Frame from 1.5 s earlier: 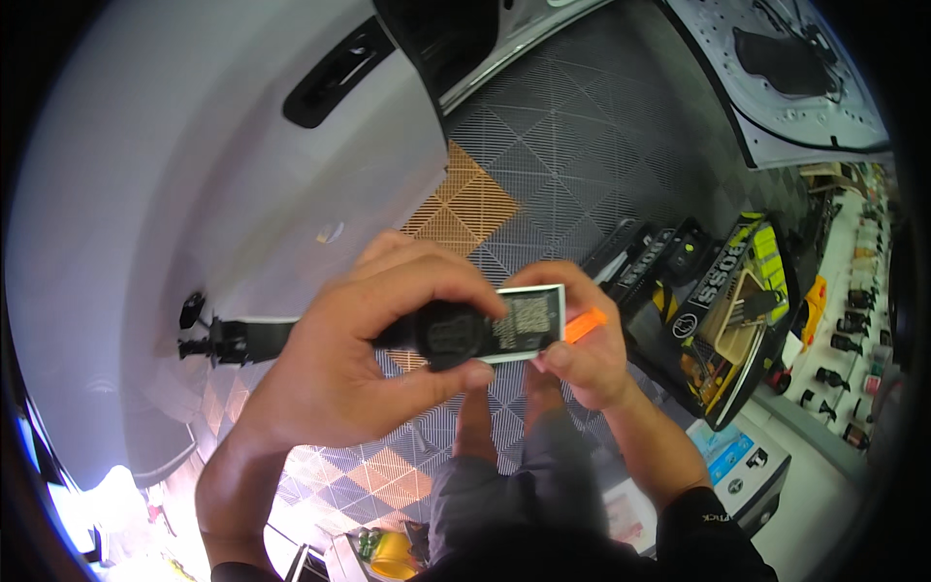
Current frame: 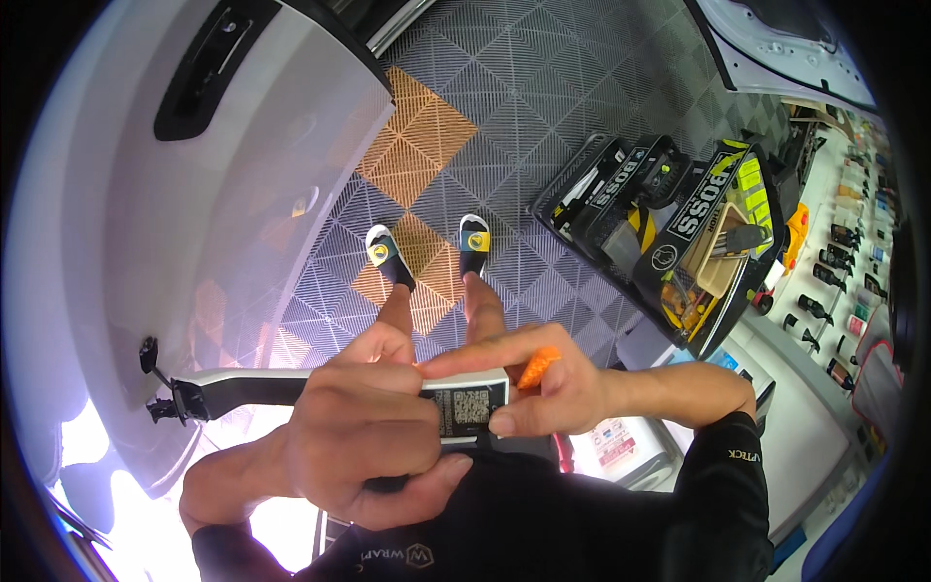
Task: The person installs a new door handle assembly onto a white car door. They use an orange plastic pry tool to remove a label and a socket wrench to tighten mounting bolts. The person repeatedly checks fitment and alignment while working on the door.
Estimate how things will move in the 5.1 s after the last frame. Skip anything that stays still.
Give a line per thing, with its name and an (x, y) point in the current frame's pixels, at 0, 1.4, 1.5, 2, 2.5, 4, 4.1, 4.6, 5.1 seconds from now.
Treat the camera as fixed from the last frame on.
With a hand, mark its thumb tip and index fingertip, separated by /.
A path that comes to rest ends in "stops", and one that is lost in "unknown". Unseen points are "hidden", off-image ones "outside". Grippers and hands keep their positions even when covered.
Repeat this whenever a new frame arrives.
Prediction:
white and black car door handle: (349, 399) (387, 407) (378, 407) (360, 403) (363, 403) (353, 414) (352, 420) (371, 441) (369, 419)
orange plastic pry tool: (537, 368) (538, 385) (549, 413) (532, 402) (527, 386) (525, 388) (528, 391) (543, 426) (530, 382)
black-handled screwdriver: (386, 479) (345, 494) (358, 482) (365, 475) (347, 466) (361, 486) (375, 475) (395, 481) (383, 485)
left hand: (456, 462)/(391, 471) (412, 464)/(345, 483) (419, 453)/(360, 477) (421, 445)/(370, 471) (411, 442)/(364, 468) (426, 465)/(388, 473) (443, 477)/(415, 456) (449, 481)/(381, 524) (445, 447)/(402, 493)
right hand: (491, 427)/(436, 366) (509, 456)/(473, 348) (479, 463)/(461, 375) (479, 431)/(475, 374) (476, 435)/(465, 350) (431, 459)/(467, 379) (434, 462)/(470, 383) (495, 491)/(461, 421) (462, 423)/(451, 400)

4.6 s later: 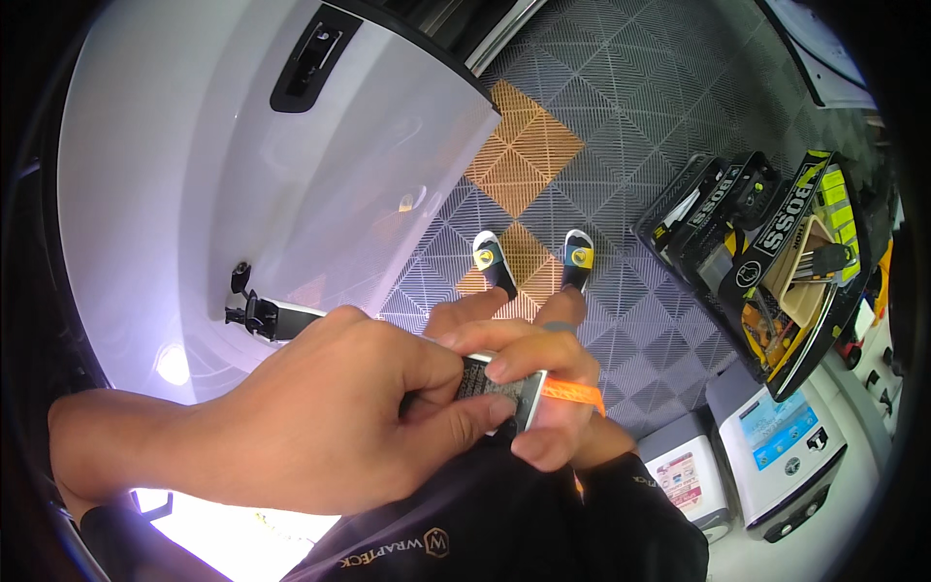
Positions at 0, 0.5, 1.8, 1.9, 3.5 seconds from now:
white and black car door handle: (400, 361) (405, 343) (411, 339) (413, 340) (372, 349)
orange plastic pry tool: (572, 393) (571, 350) (547, 378) (547, 378) (551, 352)
left hand: (463, 425)/(380, 439) (466, 385)/(414, 420) (461, 343)/(427, 395) (463, 341)/(430, 393) (473, 455)/(456, 445)
right hand: (508, 452)/(490, 367) (496, 377)/(488, 349) (439, 385)/(508, 310) (438, 385)/(507, 311) (529, 427)/(441, 363)

